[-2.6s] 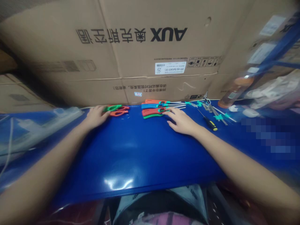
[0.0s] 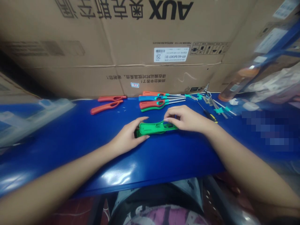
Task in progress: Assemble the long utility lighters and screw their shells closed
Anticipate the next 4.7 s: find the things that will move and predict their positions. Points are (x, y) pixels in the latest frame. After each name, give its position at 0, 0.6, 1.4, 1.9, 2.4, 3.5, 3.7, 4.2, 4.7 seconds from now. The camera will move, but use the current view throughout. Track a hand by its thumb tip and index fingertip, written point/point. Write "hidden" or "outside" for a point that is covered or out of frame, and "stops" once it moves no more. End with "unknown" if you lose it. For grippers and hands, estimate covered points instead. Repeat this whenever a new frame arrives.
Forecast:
green lighter shell half: (157, 128) (158, 144) (157, 138) (156, 136) (153, 134) (152, 133) (152, 132) (154, 133) (155, 133)
green lighter shell half: (140, 131) (153, 129) (152, 122) stops
metal lighter nozzle tube with wires: hidden hidden hidden hidden (196, 98) (167, 118) (167, 120) (169, 122) (163, 129)
left hand: (148, 136)/(149, 119) (150, 139)/(153, 132) (147, 134)/(150, 131) (149, 142)/(155, 133) (149, 141)/(151, 132) (145, 128)/(145, 124) (145, 127)/(145, 125) (147, 129)/(146, 128) (149, 134)/(152, 131)
right hand: (166, 121)/(166, 124) (168, 136)/(163, 133) (179, 108)/(178, 107) (209, 105)/(215, 103) (195, 104)/(194, 103) (169, 121)/(170, 123) (169, 122)/(170, 124) (170, 124)/(174, 126) (162, 127)/(179, 129)

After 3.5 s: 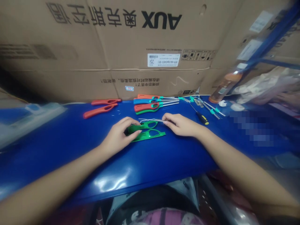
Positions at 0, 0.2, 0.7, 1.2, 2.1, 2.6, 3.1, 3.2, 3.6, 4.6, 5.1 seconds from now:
metal lighter nozzle tube with wires: (162, 121) (162, 122) (163, 124) (158, 131) (166, 133) (165, 132) (168, 131) (168, 132) (167, 132) (164, 136) (164, 137)
left hand: (140, 131)/(140, 127) (140, 130)/(140, 127) (142, 132)/(142, 130) (144, 137)/(147, 133) (145, 136)/(146, 133) (145, 135)/(147, 131) (147, 138)/(149, 133) (147, 138)/(149, 133) (146, 137)/(148, 134) (146, 139)/(149, 136) (147, 139)/(150, 137)
right hand: (164, 123)/(164, 125) (164, 124)/(165, 126) (164, 126)/(168, 128) (157, 129)/(173, 131) (160, 138)/(172, 133) (168, 131)/(169, 133) (169, 131)/(171, 132) (169, 131)/(172, 132) (169, 131)/(172, 132) (164, 135)/(167, 136) (165, 137)/(166, 136)

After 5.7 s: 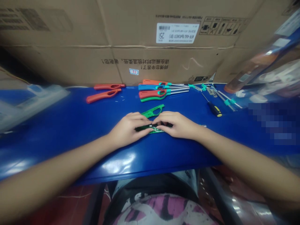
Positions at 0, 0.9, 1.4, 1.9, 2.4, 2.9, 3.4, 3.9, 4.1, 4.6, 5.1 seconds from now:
metal lighter nozzle tube with wires: (165, 128) (163, 129) (163, 131) (166, 129) (170, 129) (171, 129) (171, 128) (171, 128) stops
left hand: (152, 130)/(154, 126) (152, 134)/(154, 127) (152, 134)/(155, 128) (151, 134)/(157, 126) (150, 135)/(158, 128) (151, 134)/(156, 128) (148, 135)/(158, 133) stops
right hand: (158, 127)/(153, 127) (161, 126)/(154, 127) (162, 128)/(156, 129) (167, 128)/(161, 129) (166, 132)/(165, 131) (167, 134)/(172, 135) (168, 133)/(167, 132) (169, 132)/(168, 130) (170, 131)/(170, 130) stops

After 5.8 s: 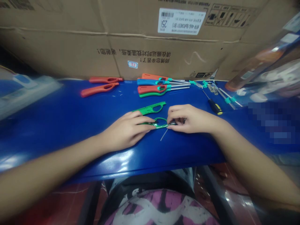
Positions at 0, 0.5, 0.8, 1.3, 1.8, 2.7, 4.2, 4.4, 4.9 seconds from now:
green lighter shell half: (155, 124) (156, 124) (156, 123) (156, 123) (155, 124) (149, 125) (149, 126) (148, 126) (147, 128)
metal lighter nozzle tube with wires: (172, 124) (185, 121) stops
teal plastic trigger: (192, 83) (192, 83) (192, 83) (192, 83) (194, 82) (152, 118) (159, 121) (159, 122) (155, 125)
left hand: (148, 131)/(157, 129) (148, 130)/(156, 128) (147, 130)/(157, 128) (146, 129)/(157, 127) (146, 130)/(157, 127) (147, 120)/(149, 115) (150, 129)/(152, 122) (149, 130)/(152, 123) (149, 131)/(152, 125)
right hand: (170, 127)/(170, 127) (188, 97)/(187, 94) (214, 91)/(211, 84) (205, 87)/(200, 84) (193, 85)/(192, 84) (155, 118)/(152, 119) (168, 123)/(167, 125) (167, 123)/(167, 125) (163, 127)/(165, 130)

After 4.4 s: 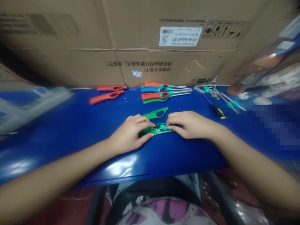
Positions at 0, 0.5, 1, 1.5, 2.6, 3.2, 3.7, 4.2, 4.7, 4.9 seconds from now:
teal plastic trigger: (163, 127) (159, 130) stops
left hand: (153, 135)/(156, 128) (153, 136)/(156, 130) (153, 137)/(155, 131) (153, 137)/(156, 131) (155, 133)/(154, 129) (156, 132)/(153, 130) (156, 131)/(155, 126) (153, 137)/(156, 127) (147, 137)/(156, 126) (146, 138)/(154, 125)
right hand: (170, 128)/(170, 130) (166, 132)/(168, 135) (166, 132)/(169, 136) (165, 133)/(169, 137) (162, 135)/(157, 127) (162, 134)/(156, 127) (162, 131)/(156, 126) (178, 108)/(174, 106) (210, 96)/(206, 92) (211, 98)/(207, 94)

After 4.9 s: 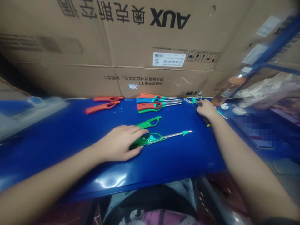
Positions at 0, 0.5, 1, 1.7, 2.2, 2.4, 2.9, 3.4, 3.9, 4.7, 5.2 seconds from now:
green lighter shell half: (146, 140) (147, 139) (151, 139) (153, 142) stops
small clear gas tank: hidden (201, 105) (154, 119) (143, 132) (143, 140) stops
left hand: (141, 145)/(149, 133) (146, 146)/(150, 134) (148, 136)/(151, 127) (147, 135)/(145, 134) (147, 143)/(149, 140) (148, 143)/(150, 141) (149, 143)/(151, 141) stops
right hand: (199, 108)/(195, 104) (199, 109)/(198, 106) (158, 125)/(161, 121) (159, 145)/(157, 144) (158, 139)/(159, 139) (156, 139)/(158, 139) (155, 140)/(157, 141) stops

